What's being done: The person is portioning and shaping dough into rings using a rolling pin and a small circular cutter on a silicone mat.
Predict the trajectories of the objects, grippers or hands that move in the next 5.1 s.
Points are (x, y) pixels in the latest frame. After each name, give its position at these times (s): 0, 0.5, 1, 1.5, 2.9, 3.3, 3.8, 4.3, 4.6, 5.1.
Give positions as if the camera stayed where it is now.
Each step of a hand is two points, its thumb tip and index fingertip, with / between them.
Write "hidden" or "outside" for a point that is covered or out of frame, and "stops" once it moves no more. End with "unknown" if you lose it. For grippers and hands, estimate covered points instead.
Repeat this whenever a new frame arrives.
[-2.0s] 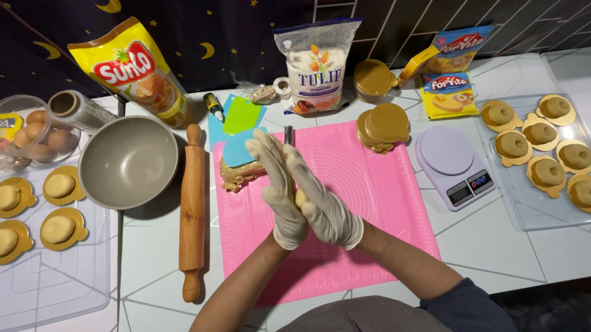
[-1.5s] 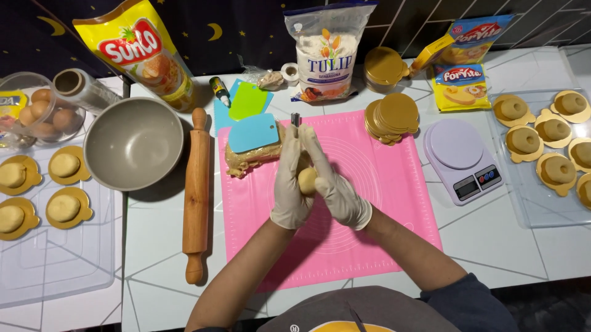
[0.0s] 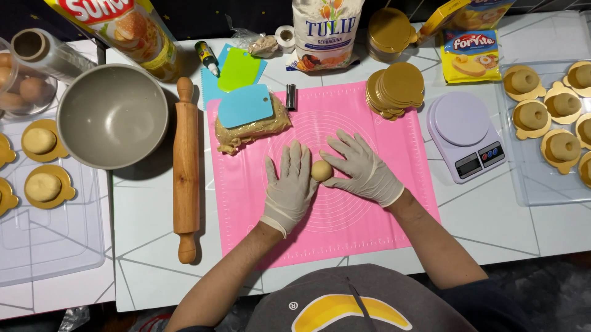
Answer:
left hand: (316, 180)/(310, 150) (340, 196)/(333, 160) (312, 186)/(301, 154) (305, 187)/(297, 154) (351, 202)/(335, 159) (298, 172)/(288, 142) (295, 174)/(289, 143) (301, 176)/(299, 145) (333, 197)/(330, 161) (347, 204)/(336, 160)
right hand: (323, 186)/(321, 155) (345, 165)/(338, 152) (318, 184)/(310, 160) (318, 185)/(310, 160) (351, 160)/(344, 137) (323, 186)/(317, 159) (311, 192)/(306, 164) (305, 210)/(300, 183) (348, 175)/(337, 170) (357, 160)/(344, 148)

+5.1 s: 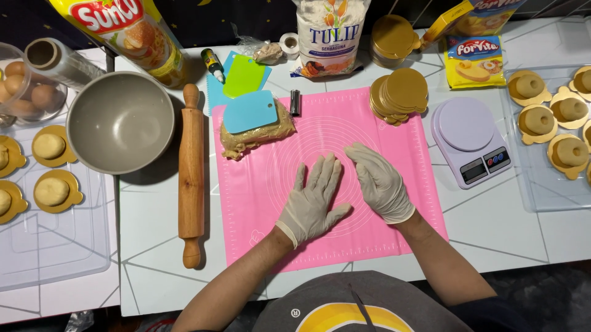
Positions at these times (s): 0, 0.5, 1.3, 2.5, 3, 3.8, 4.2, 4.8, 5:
left hand: (351, 209)/(340, 164) (348, 204)/(345, 164) (294, 179)/(301, 146) (331, 200)/(330, 166) (318, 193)/(321, 158) (328, 193)/(328, 158) (341, 200)/(335, 159) (306, 186)/(303, 149) (305, 185)/(303, 149)
right hand: (361, 165)/(348, 153) (364, 164)/(351, 148) (313, 198)/(315, 165) (334, 189)/(328, 162) (322, 197)/(328, 164) (318, 218)/(312, 181) (345, 190)/(337, 168) (321, 198)/(319, 169) (315, 202)/(314, 171)

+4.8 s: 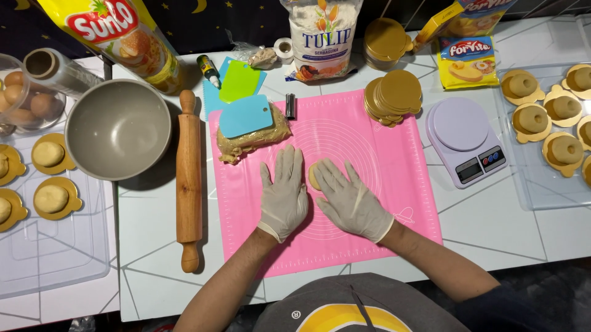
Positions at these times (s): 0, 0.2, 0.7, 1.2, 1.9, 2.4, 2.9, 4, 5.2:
small dough ball / ring: (318, 176) (317, 176) (327, 172) (331, 178) (316, 177) (325, 174) (324, 177) (325, 172) (321, 176)
left hand: (304, 188)/(300, 151) (303, 187)/(300, 151) (314, 191)/(315, 155) (332, 202)/(330, 168) (301, 188)/(294, 155) (321, 200)/(323, 165) (315, 193)/(319, 162) (334, 207)/(336, 173) (291, 178)/(288, 150)
right hand: (318, 200)/(315, 171) (312, 204)/(311, 173) (318, 209)/(312, 178) (336, 207)/(328, 183) (314, 196)/(307, 169) (328, 188)/(322, 161) (328, 191)/(327, 161) (355, 166)/(347, 147) (319, 198)/(319, 165)

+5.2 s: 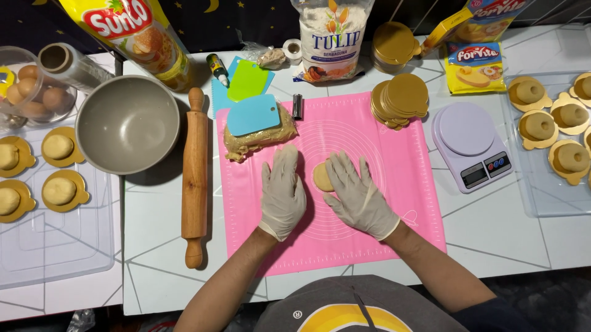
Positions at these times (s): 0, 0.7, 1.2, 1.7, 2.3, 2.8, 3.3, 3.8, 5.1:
small metal cylindrical cutter: (297, 107) (297, 107) (297, 107) (297, 107) (297, 107) (297, 107) (296, 108) (311, 109) (327, 177)
left hand: (296, 177)/(293, 149) (298, 181)/(299, 153) (341, 204)/(340, 170) (309, 183)/(304, 154) (340, 206)/(339, 174) (303, 183)/(297, 153) (335, 208)/(335, 177) (292, 173)/(290, 151) (316, 194)/(312, 160)
right hand: (323, 198)/(324, 165) (311, 205)/(310, 172) (355, 170)/(348, 149) (331, 195)/(326, 165) (358, 170)/(351, 145) (326, 201)/(318, 174) (295, 101)/(304, 83) (316, 117)/(319, 107) (338, 184)/(339, 180)

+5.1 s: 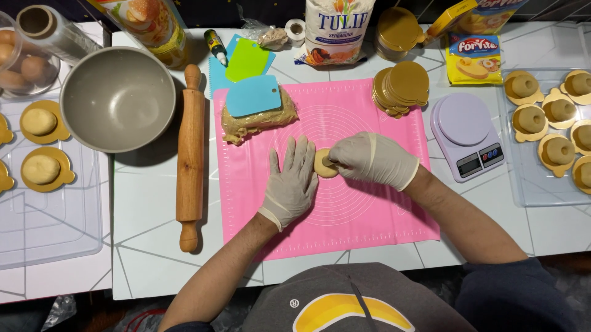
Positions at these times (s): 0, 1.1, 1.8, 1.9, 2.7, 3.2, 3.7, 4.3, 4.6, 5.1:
small metal cylindrical cutter: (329, 161) (328, 161) (325, 160) (326, 160) (344, 134) (321, 158) (332, 172) (353, 115) stops
left hand: (315, 179)/(314, 144) (312, 173)/(304, 139) (311, 173)/(305, 139) (311, 173)/(305, 139) (309, 167)/(307, 140) (318, 162)/(315, 149) (323, 169)/(323, 161) (246, 122)/(230, 102) (258, 124)/(243, 133) (282, 138)/(276, 127)
right hand: (339, 169)/(340, 165) (338, 168)/(336, 165) (332, 169)/(332, 167) (334, 167)/(333, 165) (342, 148)/(343, 128) (323, 171)/(333, 152) (319, 175)/(321, 149) (353, 121)/(360, 118) (353, 116)/(358, 106) (393, 82)/(429, 66)

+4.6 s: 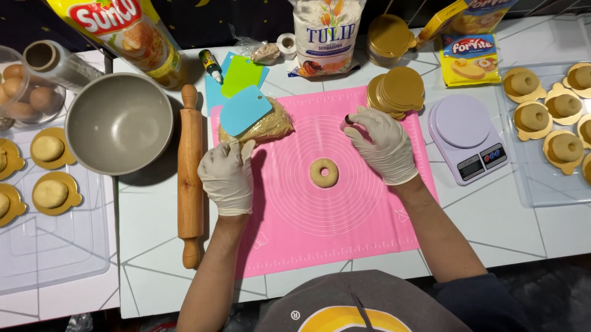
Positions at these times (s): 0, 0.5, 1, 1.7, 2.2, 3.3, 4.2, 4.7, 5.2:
small dough ball / ring: (324, 173) (324, 173) (324, 173) (323, 173) (325, 178) (317, 178) (326, 192) (316, 183) (307, 174)
round gold cake board: (403, 87) (403, 87) (402, 95) (275, 162) (281, 159) (318, 182) (325, 196) (314, 185) (309, 177)
left hand: (252, 141)/(238, 150) (275, 154)/(268, 144) (292, 169)/(289, 152) (277, 154)/(269, 147) (289, 160)/(278, 148) (301, 170)/(314, 167) (318, 182)/(325, 179) (314, 169)/(316, 166) (291, 157)/(310, 158)
right hand: (345, 128)/(349, 118) (385, 90)/(420, 73) (421, 85)/(421, 85) (318, 174)/(320, 159) (317, 183)/(315, 169) (335, 165)/(329, 156) (342, 172)/(307, 175) (339, 178)/(312, 159) (333, 183)/(314, 153)

